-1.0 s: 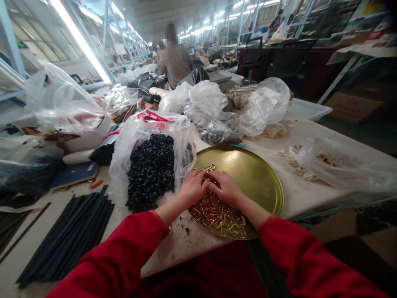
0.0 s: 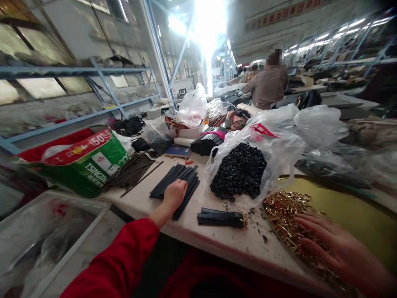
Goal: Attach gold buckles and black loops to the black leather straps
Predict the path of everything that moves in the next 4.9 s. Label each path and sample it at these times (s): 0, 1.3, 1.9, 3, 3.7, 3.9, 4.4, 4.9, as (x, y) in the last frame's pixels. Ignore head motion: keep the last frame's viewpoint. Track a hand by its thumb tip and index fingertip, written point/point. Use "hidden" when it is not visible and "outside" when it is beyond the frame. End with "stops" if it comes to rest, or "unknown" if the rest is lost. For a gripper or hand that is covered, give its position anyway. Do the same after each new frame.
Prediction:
black leather strap: hidden (214, 236) (216, 247) (202, 242) (245, 241) (236, 231) (243, 220) (232, 225)
gold buckle: hidden hidden hidden hidden hidden hidden (268, 220) (242, 240)
left hand: (189, 186)/(189, 187) (206, 221)/(206, 221) (216, 220)/(212, 222) (224, 235)/(221, 238) (241, 243)/(244, 230) (238, 233)/(239, 244) (242, 224)/(241, 234) (237, 232)/(236, 237)
right hand: (303, 243)/(294, 221) (236, 272)/(246, 284) (235, 201)/(234, 202) (248, 244)/(248, 237) (242, 243)/(247, 229) (271, 222)/(271, 220) (269, 215)/(273, 224) (237, 248)/(241, 249)

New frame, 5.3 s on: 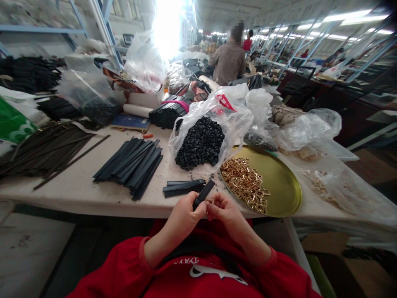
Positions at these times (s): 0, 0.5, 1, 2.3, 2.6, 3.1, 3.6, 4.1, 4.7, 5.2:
black leather strap: (200, 197) (201, 202) (202, 210) (203, 207) (202, 206) (199, 200) (191, 179) (189, 180) (193, 194) (196, 198)
gold buckle: (209, 201) (212, 202) (215, 203) (201, 205) (199, 206) (198, 200) (199, 179) hidden hidden (201, 199)
small black loop: hidden hidden hidden hidden hidden hidden hidden (205, 159) (200, 192) (203, 200)
left hand: (205, 202)/(205, 205) (204, 205)/(204, 210) (200, 212)/(198, 223) (204, 209)/(201, 216) (202, 211)/(200, 215) (204, 204)/(195, 212) (195, 184)/(195, 183) (187, 179)/(188, 183) (195, 195)/(195, 200) (198, 204)/(200, 193)
right hand: (208, 205)/(210, 205) (209, 207)/(209, 202) (218, 202)/(217, 203) (209, 200)/(208, 206) (208, 198)/(208, 206) (201, 202)/(205, 205) (202, 174)/(200, 183) (204, 160)/(204, 158) (203, 189)/(198, 187) (206, 197)/(206, 197)

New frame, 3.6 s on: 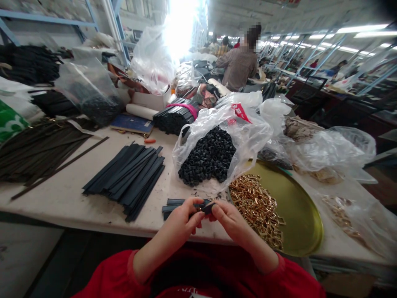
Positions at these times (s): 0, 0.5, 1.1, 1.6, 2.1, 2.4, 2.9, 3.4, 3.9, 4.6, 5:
black leather strap: (200, 208) (196, 207) (201, 232) (207, 242) (204, 249) (204, 251) outside outside outside (176, 205) (174, 209)
gold buckle: (208, 204) hidden hidden (210, 229) (213, 235) (226, 230) (231, 274) outside (230, 285) (218, 227) (213, 203)
small black loop: hidden (214, 176) (209, 224) (212, 236) (216, 248) (215, 243) hidden hidden hidden hidden hidden
left hand: (203, 212)/(202, 208) (194, 204)/(193, 208) (202, 227)/(201, 231) (206, 242)/(209, 225) (212, 243)/(203, 228) (210, 251)/(212, 244) (222, 297)/(225, 279) outside outside (159, 176)/(156, 174) (153, 170)/(152, 165)
right hand: (213, 201)/(209, 210) (213, 177)/(212, 175) (214, 223)/(206, 215) (219, 238)/(216, 233) (219, 247)/(212, 244) (220, 237)/(227, 240) (222, 284)/(220, 285) outside (223, 297)/(211, 280) (194, 210)/(193, 197) (204, 198)/(203, 186)

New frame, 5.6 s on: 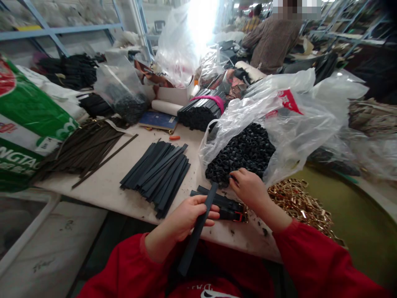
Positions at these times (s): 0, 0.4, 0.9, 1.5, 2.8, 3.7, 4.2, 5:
black leather strap: (198, 229) (203, 237) (222, 234) (207, 247) (224, 266) (244, 246) (239, 238) (243, 233)
small black loop: (231, 177) (243, 201) (247, 232) (248, 244) (238, 264) hidden hidden hidden
left hand: (212, 209)/(216, 204) (221, 219)/(226, 214) (227, 238)/(230, 237) (223, 248)/(224, 246) (222, 273)/(221, 284) (238, 268)/(237, 238) (243, 244)/(240, 251) (242, 237)/(240, 250)
right hand: (231, 180)/(229, 179) (243, 208)/(234, 197) (249, 238)/(233, 223) (256, 245)/(236, 232) (240, 271)/(228, 253) (249, 257)/(244, 245) (250, 244)/(244, 248) (273, 225)/(265, 214)

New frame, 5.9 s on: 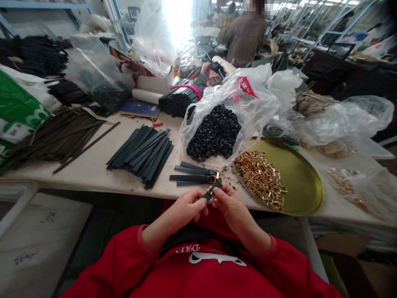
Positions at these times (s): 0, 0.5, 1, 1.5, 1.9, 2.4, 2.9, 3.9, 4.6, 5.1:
black leather strap: (206, 197) (205, 199) (207, 196) (201, 176) (202, 170) (203, 189) (201, 195) (200, 202) (206, 208) (203, 183)
gold buckle: (210, 191) (208, 198) (206, 195) (212, 176) (210, 181) (207, 187) (204, 194) (217, 195) hidden hidden
small black loop: hidden hidden hidden (214, 150) (211, 166) (209, 187) (207, 190) (209, 202) hidden hidden
left hand: (208, 201)/(208, 204) (209, 200)/(205, 206) (210, 200)/(202, 204) (201, 176)/(201, 182) (202, 171)/(202, 178) (208, 190)/(207, 198) (203, 197)/(207, 187) (209, 205)/(208, 203) (211, 211)/(210, 212) (209, 188)/(207, 178)
right hand: (213, 191)/(216, 193) (212, 191)/(211, 198) (210, 195)/(212, 203) (215, 151)/(213, 150) (211, 165)/(207, 166) (210, 183)/(202, 184) (209, 188)/(208, 187) (211, 198)/(215, 202) (211, 208)/(210, 210) (212, 183)/(208, 183)

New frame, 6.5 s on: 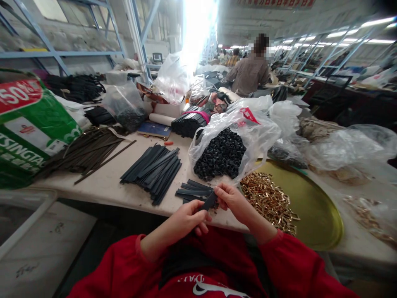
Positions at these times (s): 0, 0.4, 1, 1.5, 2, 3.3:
black leather strap: (205, 206) (194, 218) (201, 196) (193, 224) (205, 209) (217, 205)
small black loop: hidden hidden (220, 176) (218, 179) (215, 202) hidden
left hand: (206, 213)/(209, 213) (204, 202)/(207, 199) (204, 193)/(209, 198) (207, 205)/(211, 202) (206, 211)/(207, 218) (218, 206)/(215, 216)
right hand: (216, 186)/(217, 195) (221, 173)/(221, 173) (222, 176)/(223, 176) (219, 181)/(218, 177) (215, 202)/(218, 200) (246, 190)/(249, 187)

